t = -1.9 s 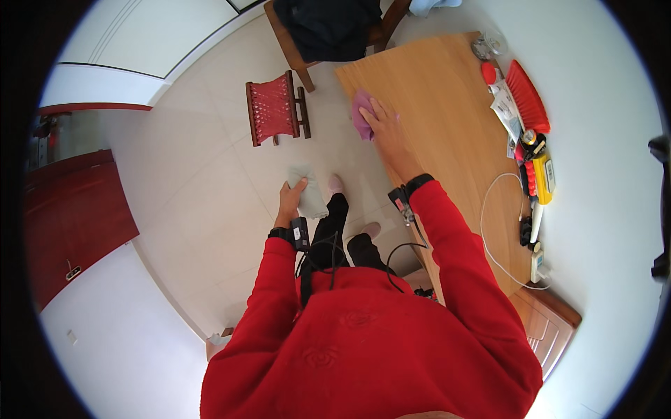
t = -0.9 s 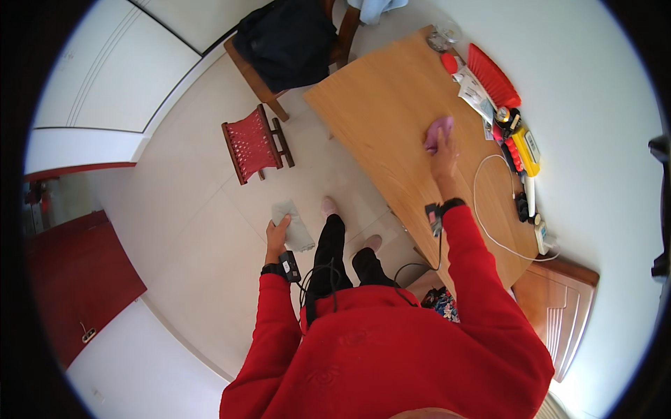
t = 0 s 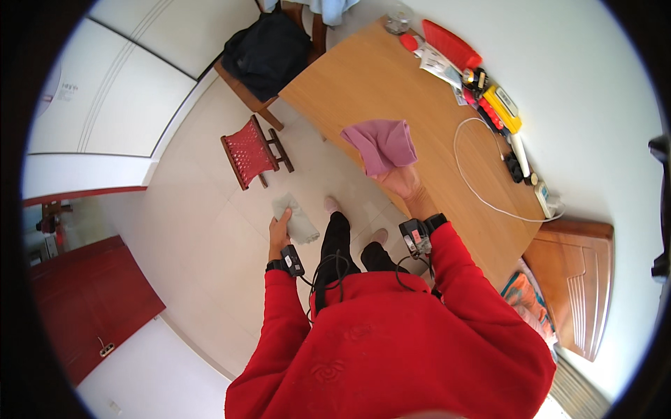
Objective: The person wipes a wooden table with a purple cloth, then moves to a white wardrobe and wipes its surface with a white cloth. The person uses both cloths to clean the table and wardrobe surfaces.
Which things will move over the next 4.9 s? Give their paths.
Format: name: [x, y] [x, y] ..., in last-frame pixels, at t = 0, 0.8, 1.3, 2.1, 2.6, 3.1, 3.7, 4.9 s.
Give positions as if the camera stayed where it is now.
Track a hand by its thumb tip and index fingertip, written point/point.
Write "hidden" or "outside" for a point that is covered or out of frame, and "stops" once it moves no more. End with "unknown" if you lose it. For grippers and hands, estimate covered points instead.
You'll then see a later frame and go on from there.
purple cloth: [381, 146] [484, 221] [452, 217] [450, 206] [363, 172] [435, 238] [382, 184] [391, 202]
white cloth: [296, 219] [330, 207] [324, 211] [304, 226] [299, 227] [309, 227] [305, 226] [312, 219]
left hand: [289, 209]/[288, 206] [326, 198]/[325, 193] [321, 201]/[318, 195] [297, 218]/[297, 212] [291, 217]/[291, 212] [302, 216]/[301, 212] [298, 215]/[297, 211] [306, 209]/[303, 205]
right hand: [398, 141]/[372, 137] [476, 226]/[491, 211] [477, 212]/[475, 207] [448, 219]/[455, 202] [374, 185]/[369, 169] [444, 247]/[437, 231] [395, 192]/[385, 178] [399, 215]/[393, 199]

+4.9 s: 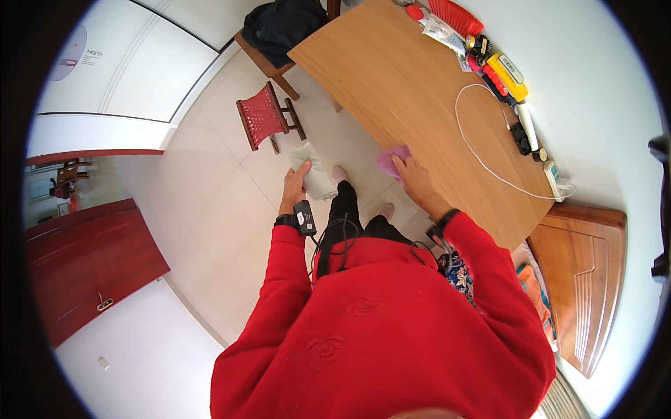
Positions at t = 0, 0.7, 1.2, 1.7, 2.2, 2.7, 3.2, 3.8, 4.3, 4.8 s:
purple cloth: [393, 161] [460, 260] [485, 270] [458, 271] [438, 257] [413, 226] [384, 187] [331, 122] [306, 91] [332, 53]
white cloth: [313, 173] [335, 156] [327, 152] [320, 149] [307, 158] [302, 162] [272, 174] [255, 171] [249, 176] [254, 172]
left hand: [307, 161]/[306, 159] [336, 145]/[338, 140] [330, 140]/[331, 133] [319, 140]/[321, 135] [304, 148]/[305, 142] [298, 152]/[297, 148] [264, 165]/[265, 163] [246, 163]/[248, 164] [241, 169]/[243, 169] [245, 165]/[248, 164]
right hand: [400, 176]/[395, 159] [458, 275]/[462, 262] [484, 276]/[483, 273] [445, 275]/[453, 272] [441, 257]/[442, 252] [420, 226]/[416, 220] [388, 190]/[385, 184] [334, 117]/[333, 111] [310, 84]/[308, 80] [336, 57]/[337, 47]

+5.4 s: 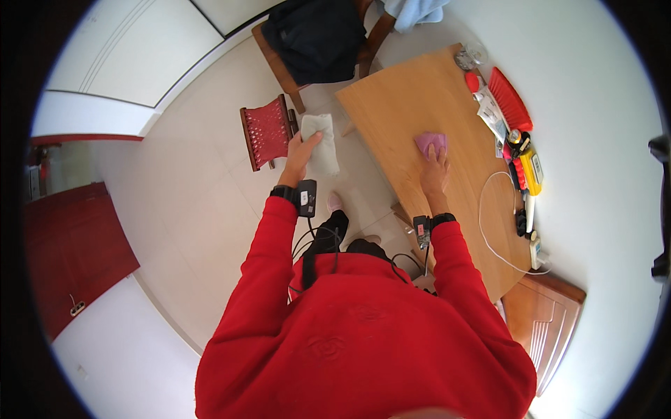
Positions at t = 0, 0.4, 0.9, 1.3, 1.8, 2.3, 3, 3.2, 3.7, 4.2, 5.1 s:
white cloth: [320, 144] [372, 94] [385, 105] [377, 97] [376, 85] [331, 115] [362, 136] [360, 144] [380, 172] [389, 178] [402, 184]
left hand: [320, 133]/[318, 129] [366, 107]/[362, 80] [371, 131]/[380, 112] [378, 131]/[387, 114] [372, 95]/[371, 87] [309, 108]/[320, 104] [345, 134]/[350, 121] [346, 142]/[349, 126] [367, 172]/[370, 150] [376, 174]/[379, 155] [394, 181]/[397, 164]
right hand: [430, 167]/[431, 146] [426, 167]/[427, 147] [424, 168]/[425, 147] [423, 166]/[423, 146] [422, 165]/[422, 145] [424, 163]/[423, 144] [423, 155]/[426, 140] [436, 155]/[433, 149] [426, 167]/[423, 169] [439, 170]/[441, 169] [416, 190]/[410, 192]

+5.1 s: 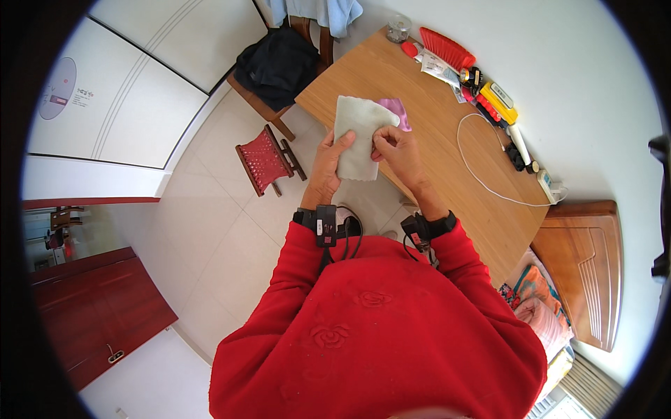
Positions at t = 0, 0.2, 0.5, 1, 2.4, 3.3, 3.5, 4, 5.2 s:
white cloth: [362, 136] [360, 136] [359, 142] [357, 143] [269, 194] [269, 204] [270, 204] [280, 200] [284, 206]
left hand: [351, 133]/[354, 124] [349, 134]/[353, 126] [353, 139]/[353, 130] [347, 142]/[350, 133] [254, 207]/[260, 192] [256, 213]/[260, 201] [255, 213]/[259, 201] [267, 209]/[269, 197] [268, 212]/[272, 202]
right hand: [375, 137]/[373, 142] [376, 137]/[374, 143] [367, 147]/[373, 152] [369, 145]/[368, 151] [430, 147]/[425, 144] [413, 145]/[408, 140] [415, 139]/[409, 134] [401, 127]/[398, 120] [382, 125]/[378, 117]

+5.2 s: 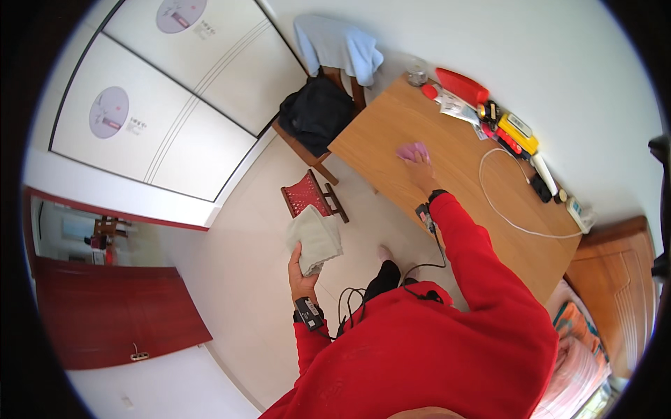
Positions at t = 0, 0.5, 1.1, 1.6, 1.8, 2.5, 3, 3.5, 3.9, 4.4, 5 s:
purple cloth: [412, 152] [426, 190] [449, 212] [448, 216] [456, 230] [501, 239] [485, 227] [483, 224] [477, 218] [448, 214] [456, 219]
white cloth: [315, 239] [315, 232] [318, 237] [327, 227] [334, 225] [347, 227] [342, 228] [343, 224] [334, 220] [331, 220] [337, 222]
left hand: [299, 243]/[305, 234] [299, 235]/[305, 228] [302, 240]/[307, 233] [313, 230]/[318, 224] [319, 228]/[323, 221] [332, 228]/[339, 221] [329, 230]/[335, 223] [330, 228]/[335, 219] [321, 222]/[327, 211] [324, 222]/[327, 212] [331, 223]/[333, 213]
right hand: [409, 166]/[406, 159] [422, 209]/[421, 201] [441, 226]/[440, 218] [436, 225]/[436, 217] [449, 240]/[449, 234] [491, 248]/[493, 244] [479, 236]/[480, 231] [482, 232]/[485, 226] [472, 224]/[475, 218] [440, 214]/[442, 211] [440, 216]/[443, 211]

